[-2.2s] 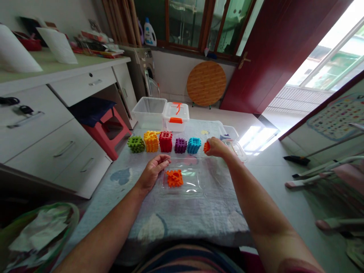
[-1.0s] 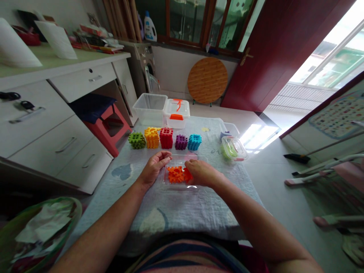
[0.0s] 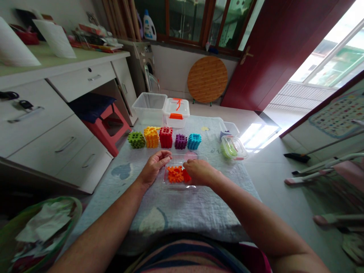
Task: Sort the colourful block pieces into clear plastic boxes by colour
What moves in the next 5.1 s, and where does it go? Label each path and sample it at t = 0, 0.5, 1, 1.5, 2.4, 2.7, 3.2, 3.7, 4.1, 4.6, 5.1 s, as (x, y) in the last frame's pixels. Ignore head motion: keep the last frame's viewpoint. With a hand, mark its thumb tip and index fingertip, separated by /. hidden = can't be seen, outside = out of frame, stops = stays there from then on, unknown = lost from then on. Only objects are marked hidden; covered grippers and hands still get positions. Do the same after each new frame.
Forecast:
orange waffle block: (187, 175) (188, 175) (192, 174) (192, 174) (192, 174) (192, 174) (192, 174) (192, 174) (194, 169) stops
clear plastic lid: hidden hidden hidden hidden (249, 191) (207, 179) (183, 170) stops
left hand: (170, 158)/(171, 154) (170, 158)/(171, 155) (168, 156)/(169, 154) (168, 159)/(168, 156) (163, 158)/(163, 154) (166, 159)/(168, 155) stops
right hand: (186, 180)/(186, 171) (187, 180)/(189, 172) (227, 180)/(227, 175) (227, 195)/(225, 198) (255, 184)/(253, 182) (209, 156)/(205, 157) (189, 151)/(187, 155) (205, 161)/(205, 159) (202, 159)/(204, 161) (203, 159)/(206, 161) (203, 161)/(203, 163)

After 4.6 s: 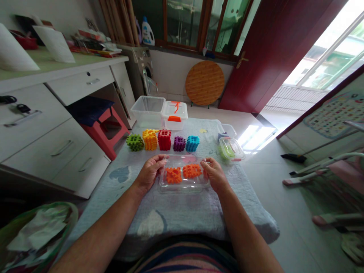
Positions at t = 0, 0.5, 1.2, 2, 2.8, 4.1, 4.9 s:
orange waffle block: (192, 171) (191, 172) (195, 181) (217, 130) (204, 131) stops
orange waffle block: (173, 175) (173, 175) (171, 183) (205, 118) (198, 123) stops
shallow clear plastic box: (183, 175) (183, 175) (182, 185) (209, 123) (201, 127) (204, 126) (205, 126)
clear plastic lid: (183, 171) (183, 171) (182, 181) (210, 116) (201, 121) (204, 122) (204, 121)
left hand: (167, 162)/(168, 158) (167, 161)/(167, 157) (167, 163)/(168, 158) (165, 161)/(167, 156) (163, 155)/(165, 151) (162, 156)/(165, 152) (168, 155)/(169, 152)
right hand: (201, 160)/(204, 163) (202, 162)/(202, 165) (201, 173)/(197, 172) (223, 122)/(221, 125) (208, 126)/(208, 129) (210, 125)/(208, 128) (191, 118)/(194, 117)

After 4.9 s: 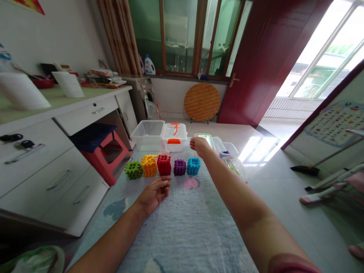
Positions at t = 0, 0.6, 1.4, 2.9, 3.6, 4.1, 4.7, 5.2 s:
plastic box with orange latches: (174, 140) (174, 139) (196, 191) (175, 208) (168, 205) (166, 203) (173, 207) (173, 205)
lid with orange handle: (174, 131) (174, 130) (197, 184) (175, 203) (234, 194) (234, 218) (235, 224) (235, 224)
left hand: (168, 184)/(169, 179) (168, 180)/(168, 179) (162, 176)/(168, 177) (147, 202)/(151, 186) (138, 200)/(143, 186) (136, 199)/(141, 187) (143, 205)/(150, 188) (137, 185)/(136, 181)
right hand: (190, 141)/(193, 139) (182, 135)/(185, 135) (224, 172)/(225, 173) (207, 188)/(204, 179) (244, 189)/(238, 184) (245, 214)/(236, 212) (216, 218)/(204, 207) (227, 201)/(219, 192)

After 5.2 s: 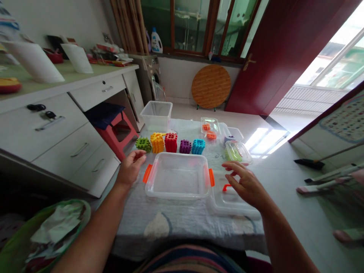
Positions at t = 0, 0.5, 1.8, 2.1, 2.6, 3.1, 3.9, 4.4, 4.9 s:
blue waffle block: (198, 143) (198, 143) (197, 142) (198, 139) (172, 182) (170, 181) (170, 179) (170, 177) (169, 174)
left hand: (147, 156)/(146, 153) (159, 162)/(161, 161) (153, 163)/(155, 163) stops
right hand: (228, 175)/(221, 168) (201, 150)/(198, 138) (198, 149)/(197, 140) (197, 148)/(196, 136) (176, 192)/(174, 179) (174, 191)/(174, 176) (178, 193)/(178, 192) (177, 193)/(170, 200) (179, 179)/(175, 180)

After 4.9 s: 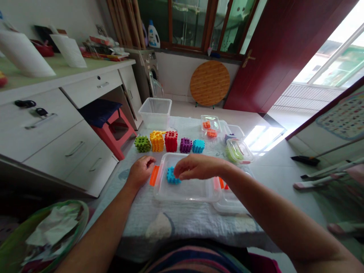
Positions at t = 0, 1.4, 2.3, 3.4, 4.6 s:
blue waffle block: (198, 144) (200, 139) (170, 184) (171, 189) (171, 189)
right hand: (181, 179)/(177, 179) (200, 147)/(198, 138) (173, 198)/(175, 183) (182, 185)/(173, 178) (204, 143)/(201, 142)

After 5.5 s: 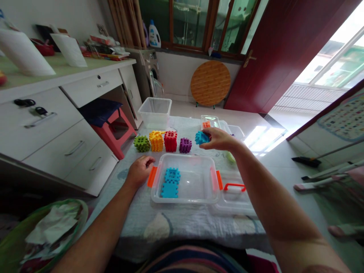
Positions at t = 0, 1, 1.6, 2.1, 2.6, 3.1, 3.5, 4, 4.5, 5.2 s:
blue waffle block: (202, 138) (184, 180) (186, 179) (187, 175) (187, 174) (184, 173) (184, 176) (185, 175) (188, 176) (185, 175)
right hand: (201, 147)/(202, 142) (190, 187)/(187, 178) (196, 192)/(192, 197) (192, 190)/(189, 194) (189, 190)/(184, 190) (187, 189)/(182, 189) (191, 177)/(189, 175) (189, 180)/(189, 174) (193, 179)/(192, 174) (193, 181)/(189, 179)

